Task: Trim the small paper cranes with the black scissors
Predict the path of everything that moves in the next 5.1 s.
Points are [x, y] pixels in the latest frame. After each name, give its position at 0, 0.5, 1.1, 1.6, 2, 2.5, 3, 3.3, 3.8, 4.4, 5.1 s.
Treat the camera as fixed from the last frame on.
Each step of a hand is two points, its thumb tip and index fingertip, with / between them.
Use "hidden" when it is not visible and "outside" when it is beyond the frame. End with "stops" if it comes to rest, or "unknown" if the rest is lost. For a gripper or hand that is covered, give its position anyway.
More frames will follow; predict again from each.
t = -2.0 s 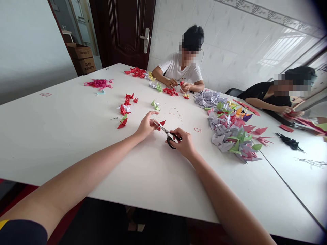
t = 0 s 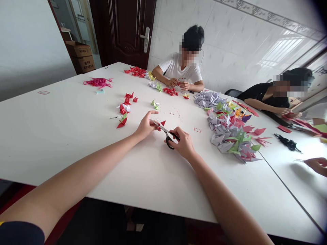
small red paper crane: [161, 125] [162, 125] [162, 125] [159, 122] [156, 119] stops
left hand: [162, 127]/[159, 115] [162, 127]/[159, 114] [162, 128]/[159, 114] [161, 124]/[156, 114] [159, 120]/[155, 117] [155, 123]/[153, 119] [155, 123]/[153, 120] [156, 123]/[153, 120] [156, 123]/[154, 120] [156, 123]/[153, 120] [155, 121]/[152, 119]
right hand: [168, 140]/[171, 135] [167, 140]/[172, 135] [167, 140]/[172, 135] [168, 140]/[174, 133] [175, 139]/[176, 135] [176, 139]/[175, 135] [177, 140]/[174, 135] [175, 140]/[174, 135] [174, 140]/[174, 136] stops

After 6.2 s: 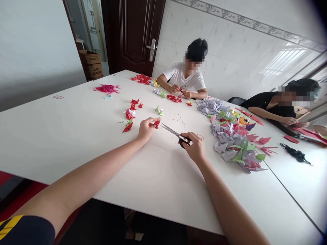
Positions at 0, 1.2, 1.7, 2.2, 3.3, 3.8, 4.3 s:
black-handled scissors: [178, 135] [188, 134] [183, 131] [194, 136] [190, 121] [187, 114] [182, 132]
small red paper crane: [157, 124] [172, 121] [187, 113] [187, 113] [187, 113] hidden hidden
left hand: [155, 125]/[161, 121] [153, 121]/[154, 117] [154, 125]/[156, 121] [154, 128]/[158, 126] stops
right hand: [181, 140]/[181, 137] [188, 136]/[190, 135] [180, 137]/[186, 135] [189, 134]/[194, 137] [192, 115]/[191, 117] [188, 109]/[185, 111] [180, 136]/[183, 136]

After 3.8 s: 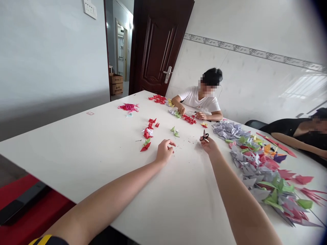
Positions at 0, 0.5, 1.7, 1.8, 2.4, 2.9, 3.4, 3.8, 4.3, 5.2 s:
black-handled scissors: [204, 136] [203, 158] [190, 159] [191, 159] [192, 158] [190, 159] [185, 162] [184, 163] [195, 158] [197, 161]
small red paper crane: [146, 147] [146, 147] [146, 147] [146, 147] [172, 164] [180, 154] [180, 152] [179, 151] [176, 147] [177, 148]
left hand: [171, 149]/[175, 148] [175, 148]/[178, 148] [155, 145]/[156, 145] [150, 142]/[150, 143] [172, 169]/[174, 168] [186, 156]/[183, 155] [186, 155]/[182, 154] [185, 154]/[182, 153] [180, 147]/[179, 147] [178, 151]/[180, 148]
right hand: [206, 132]/[203, 133] [201, 162]/[204, 163] [191, 167]/[191, 164] [193, 167]/[193, 163] [195, 167]/[194, 162] [193, 167]/[189, 162] [190, 168]/[184, 163] [190, 168]/[184, 164] [196, 167]/[194, 159] [201, 169]/[198, 162]

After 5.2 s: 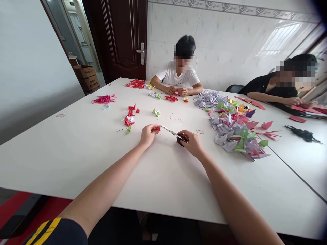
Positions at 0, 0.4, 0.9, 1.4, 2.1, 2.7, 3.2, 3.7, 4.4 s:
black-handled scissors: [177, 135] [176, 136] [176, 137] [174, 138] [173, 138] [172, 138] [171, 138] stops
right hand: [181, 141]/[178, 136] [180, 141]/[177, 136] [179, 142]/[177, 138] [177, 142]/[175, 138] [176, 143]/[174, 139] [175, 144]/[173, 139] [173, 144]/[172, 140] stops

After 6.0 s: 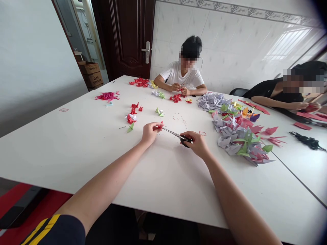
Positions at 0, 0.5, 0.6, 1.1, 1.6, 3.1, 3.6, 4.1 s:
black-handled scissors: [179, 136] [179, 136] [180, 136] [180, 136] [182, 134] [191, 120] [178, 115] [153, 114]
small red paper crane: [160, 126] [160, 126] [160, 126] [160, 126] [159, 126] [180, 99] [176, 101] [176, 101]
left hand: [161, 130]/[164, 126] [161, 129]/[164, 126] [160, 130]/[164, 126] [160, 130]/[164, 126] [160, 129]/[163, 125] [150, 121]/[152, 121] [153, 125]/[156, 124] [156, 130]/[159, 128]
right hand: [184, 142]/[180, 137] [184, 141]/[181, 136] [184, 141]/[180, 136] [185, 141]/[180, 137] [185, 140]/[183, 135] [193, 127]/[193, 120] [176, 116]/[180, 116] [153, 118]/[156, 116]

